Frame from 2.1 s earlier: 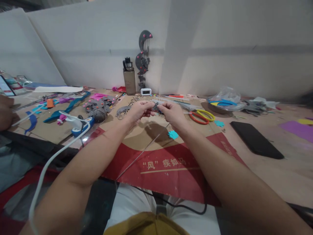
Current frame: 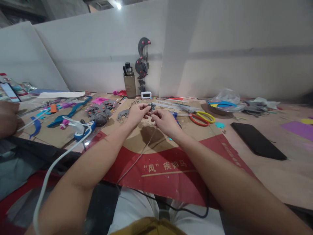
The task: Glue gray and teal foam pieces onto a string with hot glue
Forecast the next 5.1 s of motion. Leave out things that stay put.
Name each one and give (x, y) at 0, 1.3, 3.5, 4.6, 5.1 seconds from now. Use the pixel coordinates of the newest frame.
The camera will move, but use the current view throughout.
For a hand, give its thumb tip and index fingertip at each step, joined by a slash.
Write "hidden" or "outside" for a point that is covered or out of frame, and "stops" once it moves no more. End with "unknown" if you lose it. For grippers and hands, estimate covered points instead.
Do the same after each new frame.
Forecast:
gray foam flower with string: (152, 106) (146, 82) (139, 97) (143, 101) (145, 100)
scissors with red and yellow handles: (196, 116) (196, 116) (196, 116) (196, 116) (192, 110)
left hand: (152, 107)/(151, 109) (145, 81)/(146, 84) (138, 97)/(138, 99) (143, 101)/(143, 102) (145, 101)/(145, 103)
right hand: (152, 115)/(151, 118) (125, 156)/(121, 159) (140, 125)/(140, 125) (199, 115)/(199, 116) unknown

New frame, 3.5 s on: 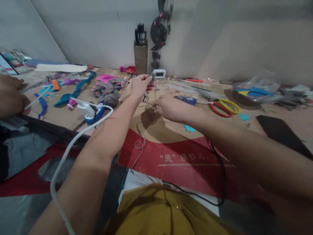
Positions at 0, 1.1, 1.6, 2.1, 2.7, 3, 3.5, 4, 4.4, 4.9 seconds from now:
gray foam flower with string: (153, 76) (159, 81) (161, 81) (161, 82) (163, 82) stops
scissors with red and yellow handles: (217, 103) (217, 103) (217, 97) (216, 88) (188, 108) stops
left hand: (152, 76)/(152, 79) (158, 82)/(158, 82) (162, 82)/(160, 84) (161, 82)/(160, 85) (163, 81)/(163, 84) (163, 80)/(163, 83) stops
right hand: (155, 111)/(154, 110) (224, 103)/(222, 104) unknown

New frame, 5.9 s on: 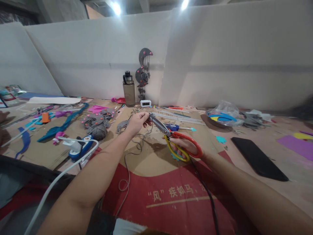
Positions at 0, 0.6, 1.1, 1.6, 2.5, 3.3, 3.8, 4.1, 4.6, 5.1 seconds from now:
gray foam flower with string: (151, 116) (151, 116) (146, 114) (140, 109) (157, 112) (155, 114) (156, 114) stops
scissors with red and yellow handles: (173, 137) (173, 137) (171, 142) (153, 155) (155, 157) stops
blue hot glue gun: (173, 128) (173, 128) (173, 128) (173, 128) (174, 123) (179, 117) (177, 118) stops
left hand: (151, 113)/(151, 120) (151, 114)/(151, 119) (145, 112)/(146, 116) (141, 108)/(140, 110) (156, 110)/(155, 112) (155, 114)/(152, 118) (156, 115)/(154, 117) (158, 115)/(156, 116) stops
right hand: (169, 139)/(174, 148) (169, 139)/(175, 148) (169, 147)/(165, 144) (158, 162)/(154, 157) (175, 128)/(174, 130) (179, 129)/(175, 121) (176, 128)/(173, 121) stops

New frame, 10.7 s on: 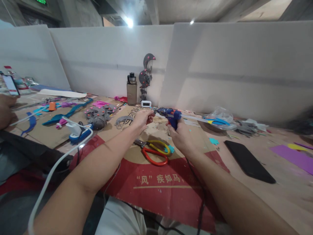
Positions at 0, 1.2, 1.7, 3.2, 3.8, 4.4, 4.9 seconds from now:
gray foam flower with string: (155, 111) (155, 111) (154, 111) (153, 111) (159, 115) (146, 105) (126, 91)
scissors with red and yellow handles: (148, 148) (148, 148) (148, 148) (148, 148) (148, 148) (146, 147) (151, 134)
blue hot glue gun: (171, 115) (171, 115) (171, 115) hidden (177, 127) (184, 127) (184, 127)
left hand: (155, 111)/(153, 113) (154, 111)/(153, 113) (154, 111)/(152, 113) (154, 111)/(152, 113) (160, 115)/(158, 116) (147, 107)/(145, 106) (127, 91)/(125, 92)

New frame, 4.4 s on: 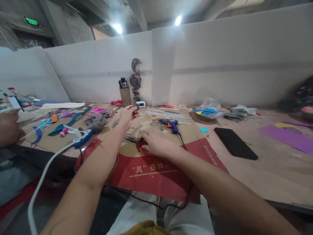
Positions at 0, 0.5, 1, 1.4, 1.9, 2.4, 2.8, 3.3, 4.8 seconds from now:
gray foam flower with string: (136, 106) (116, 96) (138, 105) (144, 110) (143, 113) (143, 113) (144, 113) (144, 113) (145, 131)
scissors with red and yellow handles: (140, 143) (144, 131) (159, 117) (158, 121) (156, 124) (157, 124) (156, 124) (156, 123) (160, 130)
left hand: (138, 107)/(136, 107) (117, 96)/(116, 97) (138, 105)/(136, 105) (144, 111)/(142, 111) (144, 114)/(142, 113) (145, 113)/(143, 113) (146, 113)/(144, 113) (145, 114)/(143, 113) (147, 130)/(144, 133)
right hand: (143, 144)/(143, 138) (148, 136)/(145, 128) (155, 119)/(153, 109) (157, 122)/(157, 112) (152, 127)/(153, 116) (152, 127)/(154, 116) (152, 126)/(153, 116) (152, 126)/(153, 117) (160, 131)/(163, 129)

